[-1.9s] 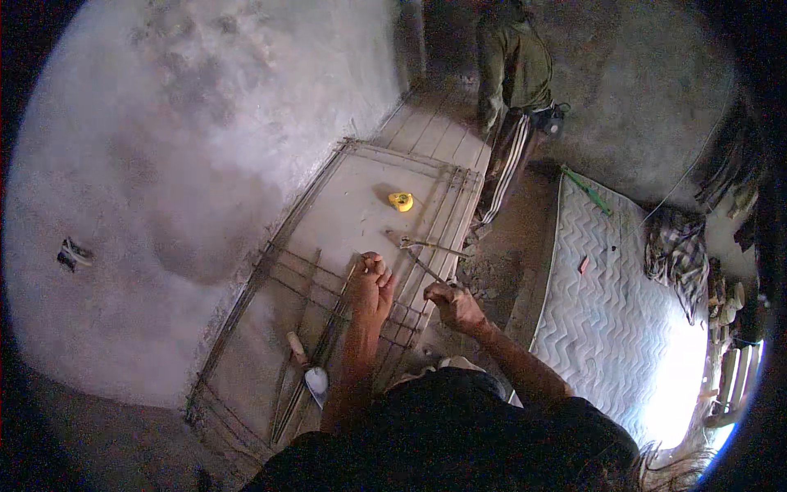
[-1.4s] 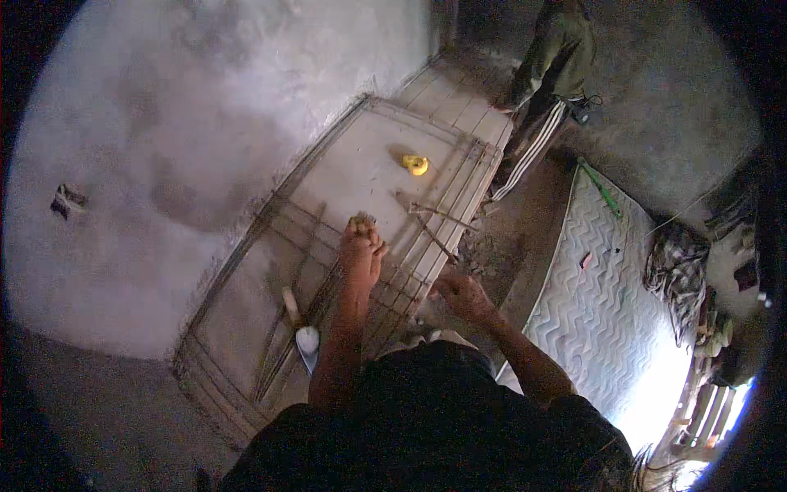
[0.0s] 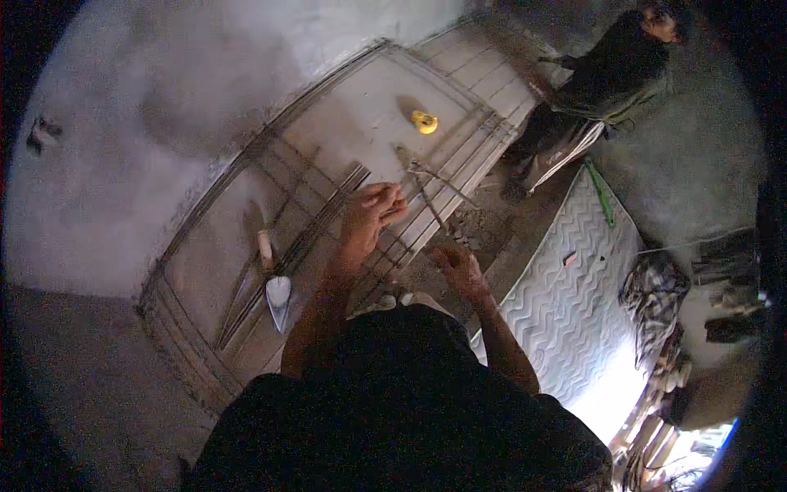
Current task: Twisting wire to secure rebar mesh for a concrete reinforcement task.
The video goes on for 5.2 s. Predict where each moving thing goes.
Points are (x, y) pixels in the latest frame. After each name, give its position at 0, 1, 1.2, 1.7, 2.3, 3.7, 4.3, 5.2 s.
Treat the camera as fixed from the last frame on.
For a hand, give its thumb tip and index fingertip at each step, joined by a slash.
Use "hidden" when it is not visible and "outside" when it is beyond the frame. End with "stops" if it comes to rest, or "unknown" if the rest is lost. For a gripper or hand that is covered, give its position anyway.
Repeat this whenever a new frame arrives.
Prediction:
thin piece of tie wire: (409, 207) (421, 210) (427, 212) (411, 212) (383, 234) (397, 270) (384, 263) (376, 265)
left hand: (392, 190)/(399, 190) (416, 206)/(418, 208) (422, 211)/(422, 208) (403, 198)/(409, 210) (357, 234)/(351, 237) (380, 278)/(374, 270) (369, 271)/(360, 262) (368, 284)/(365, 269)
right hand: (435, 252)/(433, 250) (433, 229)/(431, 228) (427, 224)/(427, 225) (420, 220)/(422, 215) (421, 236)/(419, 231) (411, 276)/(410, 265) (395, 266)/(392, 264) (390, 271)/(389, 263)

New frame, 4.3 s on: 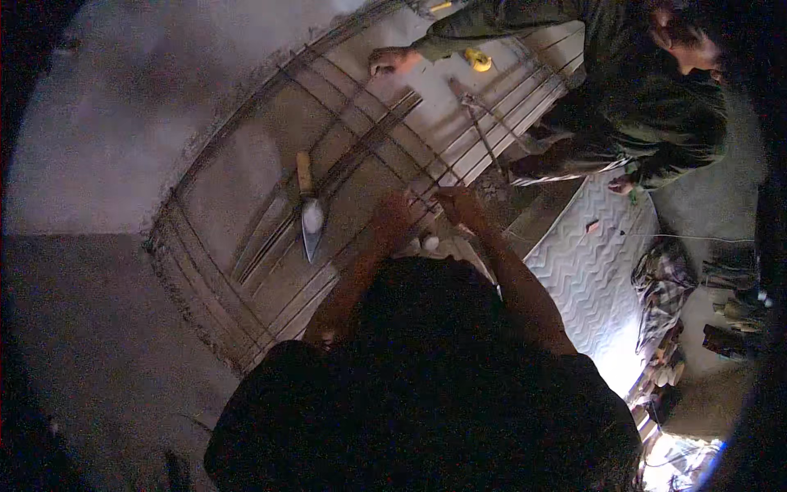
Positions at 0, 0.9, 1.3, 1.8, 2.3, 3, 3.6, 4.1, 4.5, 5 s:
left hand: (408, 206)/(399, 197) (406, 219)/(404, 203) (422, 218)/(414, 198) (418, 202)/(410, 195) (420, 210)/(408, 197) (420, 200)/(413, 195) (423, 196)/(416, 195) (416, 189)/(409, 188) (423, 191)/(419, 186) (419, 191)/(409, 183)
right hand: (437, 203)/(432, 201) (433, 207)/(432, 199) (431, 205)/(438, 200) (426, 208)/(437, 203) (438, 214)/(432, 203) (433, 181)/(435, 172) (428, 198)/(432, 192) (420, 198)/(427, 196) (423, 209)/(429, 210) (427, 201)/(421, 192)

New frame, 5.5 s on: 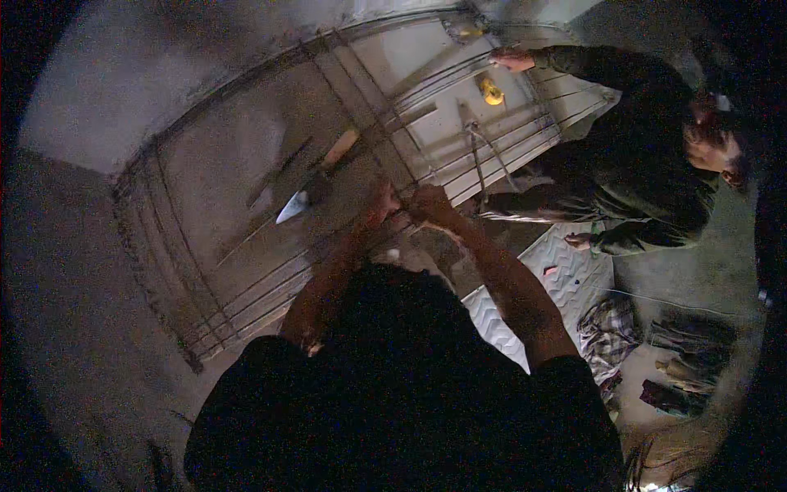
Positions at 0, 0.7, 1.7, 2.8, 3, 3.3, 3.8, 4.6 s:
long-handled metal pincers: (484, 151) (484, 151) (484, 151) (480, 144) (464, 180) (450, 201) (426, 201) (442, 206)
thin piece of tie wire: (403, 204) (401, 202) (391, 213) (404, 209) (404, 209) (404, 209) (404, 209) (420, 204)
left hand: (390, 193)/(379, 190) (388, 219)/(375, 193) (383, 204)/(372, 184) (415, 198)/(406, 173) (421, 188)/(409, 166) (419, 181)/(407, 162) (404, 176)/(403, 174) (418, 175)/(420, 173)
right hand: (412, 214)/(412, 207) (413, 208)/(416, 193) (419, 214)/(415, 203) (491, 162)/(490, 166) (494, 189)/(488, 176) (488, 192)/(456, 182) (474, 190)/(437, 180) (480, 203)/(466, 186)

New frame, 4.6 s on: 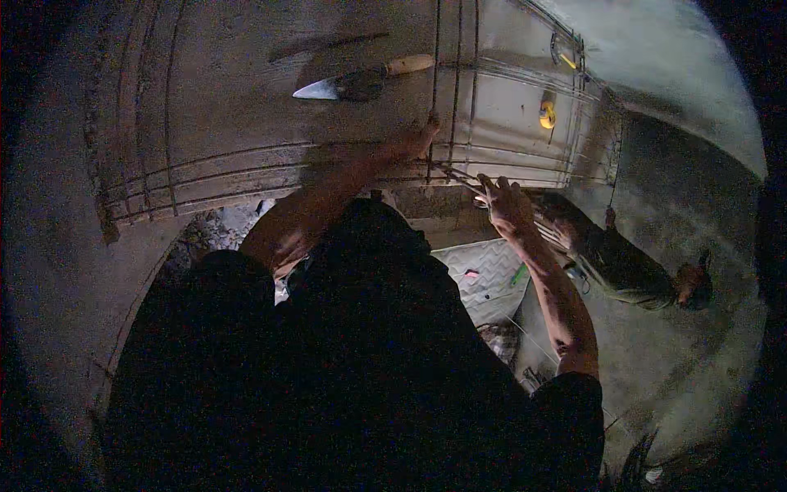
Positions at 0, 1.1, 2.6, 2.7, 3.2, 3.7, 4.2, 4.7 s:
long-handled metal pincers: (466, 182) (447, 190) (464, 195) (462, 192) (463, 196) (473, 186) (457, 186) (464, 194)
left hand: (433, 130)/(430, 129) (444, 122)/(431, 123) (466, 210)/(490, 173) (468, 212)/(489, 178) (466, 212)/(482, 193) (471, 203)/(482, 189) (465, 217)/(481, 195) (462, 214)/(483, 186)
right hand: (486, 194)/(483, 173) (453, 218)/(460, 200) (488, 192)/(488, 212) (487, 184)/(485, 215) (491, 193)/(476, 207) (482, 202)/(484, 196) (482, 211)/(474, 195) (480, 211)/(479, 232)

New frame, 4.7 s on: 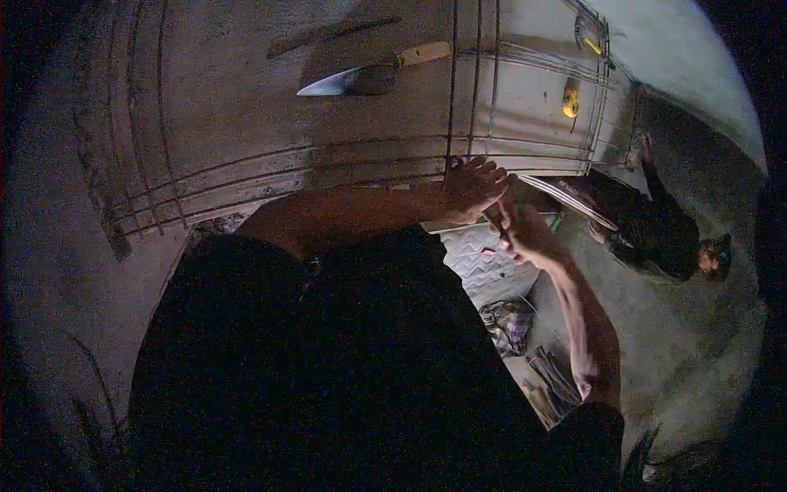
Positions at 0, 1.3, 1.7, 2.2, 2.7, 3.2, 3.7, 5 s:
long-handled metal pincers: (487, 197) (492, 192) (489, 188) (487, 201) (496, 214) (506, 191) (509, 146) (501, 104)
left hand: (481, 212)/(506, 185) (496, 216)/(518, 196) (492, 213)/(515, 182) (500, 217)/(508, 198) (493, 221)/(512, 206) (513, 190)/(504, 179) (509, 123)/(499, 112) (446, 9)/(450, 6)
right hand: (501, 213)/(497, 234) (505, 235)/(514, 203) (506, 208)/(522, 190) (509, 208)/(510, 224) (521, 237)/(515, 254) (490, 229)/(483, 236) (496, 198)/(502, 162) (488, 126)/(516, 117)

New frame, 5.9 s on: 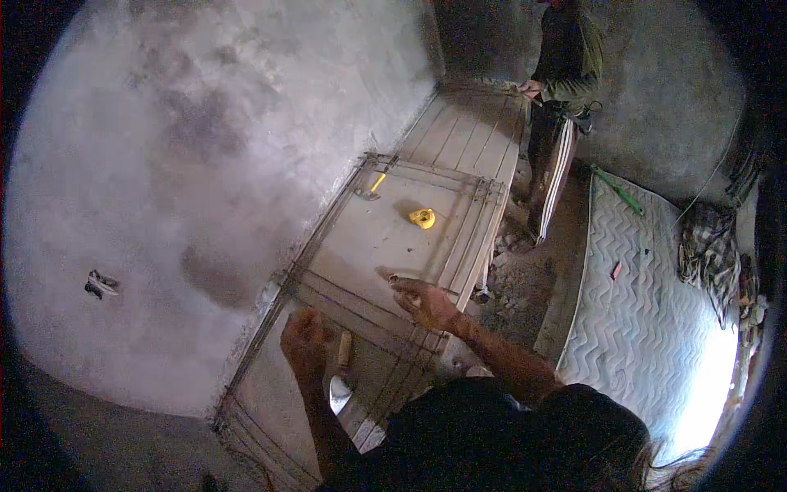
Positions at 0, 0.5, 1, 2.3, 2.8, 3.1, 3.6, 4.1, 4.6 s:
thin piece of tie wire: (322, 322) (388, 309) (398, 324) (402, 335) (391, 313) (417, 342) (413, 346) (409, 350) hidden
left hand: (316, 318)/(318, 320) (379, 300)/(376, 297) (367, 305)/(379, 304) (379, 322)/(365, 308) (381, 310)/(366, 297) (406, 351)/(398, 346) (406, 351)/(404, 351) (396, 357)/(400, 351) (397, 354)/(391, 343)
right hand: (400, 301)/(400, 286) (403, 317)/(399, 311) (419, 329)/(414, 327) (443, 359)/(430, 345) (407, 323)/(400, 315) (435, 330)/(432, 324) (448, 340)/(438, 336) (424, 346)/(420, 342) (422, 353)/(421, 345)

